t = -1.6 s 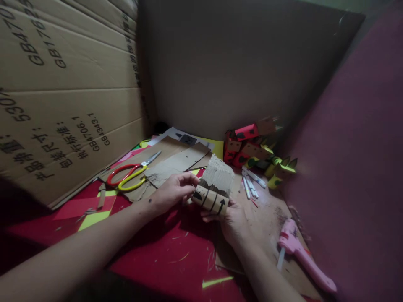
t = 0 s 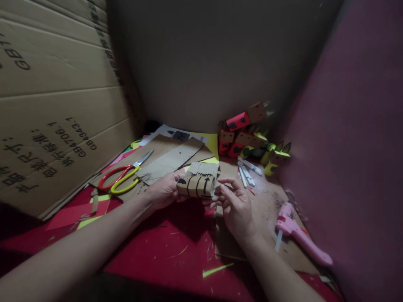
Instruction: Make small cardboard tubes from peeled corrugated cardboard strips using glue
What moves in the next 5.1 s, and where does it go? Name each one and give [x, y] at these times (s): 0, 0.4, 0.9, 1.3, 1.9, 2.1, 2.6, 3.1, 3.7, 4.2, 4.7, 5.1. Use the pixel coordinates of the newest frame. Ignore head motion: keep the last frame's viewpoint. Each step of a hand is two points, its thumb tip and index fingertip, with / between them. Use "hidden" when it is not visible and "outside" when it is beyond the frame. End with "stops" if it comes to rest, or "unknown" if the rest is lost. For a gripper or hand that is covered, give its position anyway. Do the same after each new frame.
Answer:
short peeled cardboard strip with black printed arrow: [199, 181] [201, 181] [201, 178] [201, 177] [206, 177] [205, 183] [206, 183] [211, 178] [213, 184] [212, 185] [217, 185] [204, 188]
left hand: [193, 192]/[201, 187] [193, 195]/[195, 188] [194, 194]/[196, 187] [196, 195]/[199, 188] [188, 199]/[194, 200] [188, 201]/[194, 202] [195, 203]/[197, 202] [211, 205]/[211, 202] [206, 190]/[203, 191] [199, 186]/[198, 176] [205, 207]/[214, 188] [203, 194]/[206, 193]
right hand: [221, 187]/[221, 182] [219, 190]/[219, 185] [210, 194]/[211, 194] [209, 196]/[207, 193] [205, 205]/[201, 203] [205, 205]/[200, 204] [204, 206]/[198, 209] [206, 204]/[199, 202] [206, 194]/[197, 194] [206, 190]/[200, 184] [202, 191]/[199, 185] [203, 208]/[195, 205]

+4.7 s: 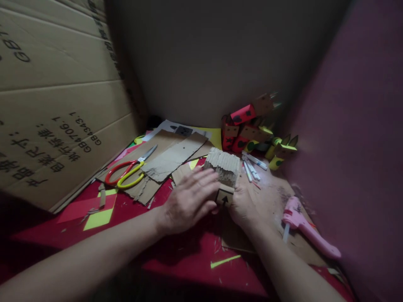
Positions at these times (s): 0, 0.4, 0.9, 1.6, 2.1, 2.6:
short peeled cardboard strip with black printed arrow: [224, 178] [210, 181] [206, 182] [205, 185] [209, 184] [209, 189]
left hand: [213, 200]/[220, 181] [210, 187]/[212, 187] [208, 202]/[215, 182] [207, 201]/[214, 183] [209, 194]/[215, 181] [211, 202]/[222, 184]
right hand: [209, 185]/[205, 178] [210, 201]/[201, 199] [213, 207]/[201, 204] [211, 203]/[205, 197] [213, 198]/[207, 194] [211, 203]/[208, 186]

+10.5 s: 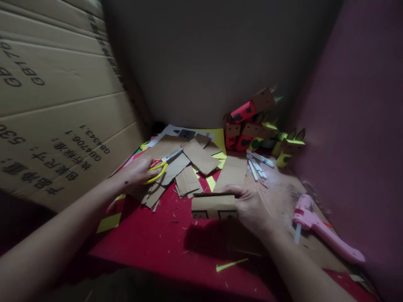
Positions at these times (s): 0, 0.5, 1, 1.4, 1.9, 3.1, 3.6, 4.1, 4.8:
short peeled cardboard strip with black printed arrow: [213, 206] [212, 206] [209, 199] [213, 195] [212, 202] [216, 196] [213, 170] [223, 181] [185, 147]
pink hot glue gun: [317, 226] [317, 226] [317, 226] [317, 226] [317, 226] [317, 226] [314, 221] [324, 224] [298, 211]
left hand: [160, 171]/[156, 172] [205, 184]/[199, 200] [204, 191]/[192, 194] [203, 189]/[192, 192] [205, 195]/[192, 200] [208, 199]/[209, 205] [204, 182]/[210, 177] [218, 188]/[222, 183] [185, 160]/[187, 151]
right hand: [223, 204]/[214, 196] [223, 203]/[212, 198] [228, 202]/[210, 190] [236, 199]/[222, 187] [220, 210]/[213, 194] [308, 215]/[310, 197] [319, 230]/[316, 215] [308, 227]/[299, 205] [313, 219]/[306, 206]

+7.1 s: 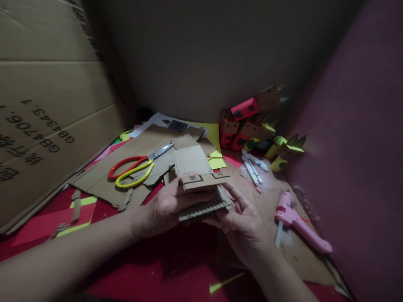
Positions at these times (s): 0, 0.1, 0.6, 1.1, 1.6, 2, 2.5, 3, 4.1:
short peeled cardboard strip with black printed arrow: [201, 193] [203, 195] [205, 195] [204, 197] [203, 192] [209, 180] [208, 182] [211, 180] [233, 190]
long plain peeled cardboard strip: [193, 162] [195, 163] [187, 163] [192, 168] [214, 201] [204, 206] [195, 209] [200, 215] [236, 258]
left hand: [200, 212]/[219, 199] [202, 213]/[220, 198] [198, 205]/[217, 192] [198, 207]/[218, 195] [199, 213]/[221, 199] [196, 195]/[210, 184] [203, 211]/[216, 196] [204, 218]/[213, 204] [203, 271]/[220, 246]
right hand: [222, 210]/[224, 182] [220, 212]/[223, 181] [219, 213]/[219, 188] [220, 215]/[216, 192] [224, 209]/[213, 205] [221, 210]/[216, 199] [218, 212]/[215, 205] [217, 215]/[213, 209] [235, 190]/[224, 186]

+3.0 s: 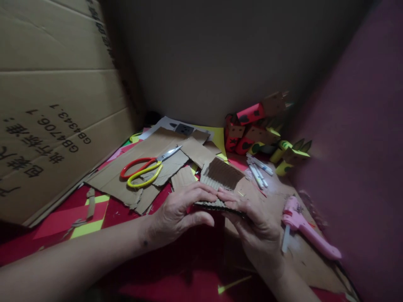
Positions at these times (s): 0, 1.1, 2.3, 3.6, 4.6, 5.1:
short peeled cardboard strip with black printed arrow: [220, 181] [241, 191] [243, 191] [226, 205] [236, 204] [237, 207]
long plain peeled cardboard strip: [219, 209] [235, 248] [228, 230] [225, 268] [241, 262] [243, 268]
left hand: [215, 217]/[223, 204] [215, 268]/[231, 245] [217, 231]/[226, 191] [218, 204]/[224, 193] unknown
right hand: [226, 215]/[223, 208] [243, 191]/[233, 187] [244, 184]/[243, 178] [227, 207]/[219, 184] [238, 209]/[226, 189] [240, 212]/[227, 184]

